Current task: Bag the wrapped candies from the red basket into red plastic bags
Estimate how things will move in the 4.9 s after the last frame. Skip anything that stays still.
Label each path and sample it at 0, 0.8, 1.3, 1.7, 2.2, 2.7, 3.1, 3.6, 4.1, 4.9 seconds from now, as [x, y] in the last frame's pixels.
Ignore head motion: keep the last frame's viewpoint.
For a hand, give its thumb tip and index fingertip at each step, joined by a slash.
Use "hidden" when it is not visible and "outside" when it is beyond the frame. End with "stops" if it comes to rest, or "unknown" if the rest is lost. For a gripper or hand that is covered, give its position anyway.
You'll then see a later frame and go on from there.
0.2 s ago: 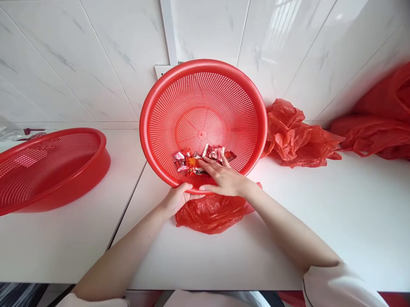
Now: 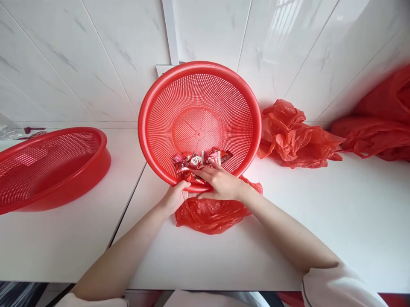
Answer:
round red plastic basket: [199, 128] [179, 129] [196, 127] [183, 128] [182, 127] [202, 129] [190, 131] [175, 130] [205, 128] [205, 131]
red and yellow wrapped candy: [194, 165] [206, 181] [218, 199] [218, 199] [218, 199] [218, 199] [218, 199] [218, 199] hidden hidden
red and white wrapped candy: hidden hidden [211, 157] [216, 164] [219, 168] [209, 199] stops
dark red wrapped candy: hidden hidden hidden hidden hidden [204, 170] [209, 177] [210, 183] hidden hidden
left hand: [192, 183]/[201, 176] [182, 174]/[190, 169] [190, 180]/[199, 174] [185, 176]/[193, 170] [184, 176]/[192, 170] [194, 184]/[202, 176] [188, 179]/[197, 174] [182, 172]/[190, 166] [195, 184]/[204, 178] [196, 185]/[205, 179]
right hand: [199, 198]/[192, 171] [226, 174]/[215, 175] [205, 186]/[199, 168] [216, 164]/[211, 158] [217, 162]/[214, 162] [202, 180]/[195, 165] [208, 182]/[197, 174] [215, 177]/[208, 177] [218, 167]/[212, 151] [220, 159]/[216, 146]

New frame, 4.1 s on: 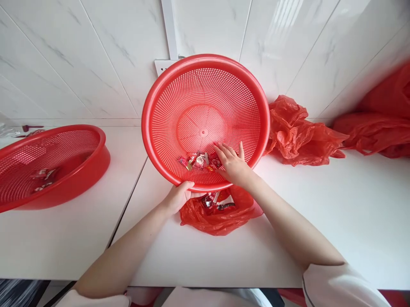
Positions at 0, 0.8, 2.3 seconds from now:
round red plastic basket: [205, 125] [205, 128] [191, 118]
left hand: [195, 182]/[205, 176] [196, 183]/[205, 177] [189, 176]/[198, 172]
right hand: [218, 164]/[212, 149] [221, 157]/[217, 144] [224, 159]/[221, 165]

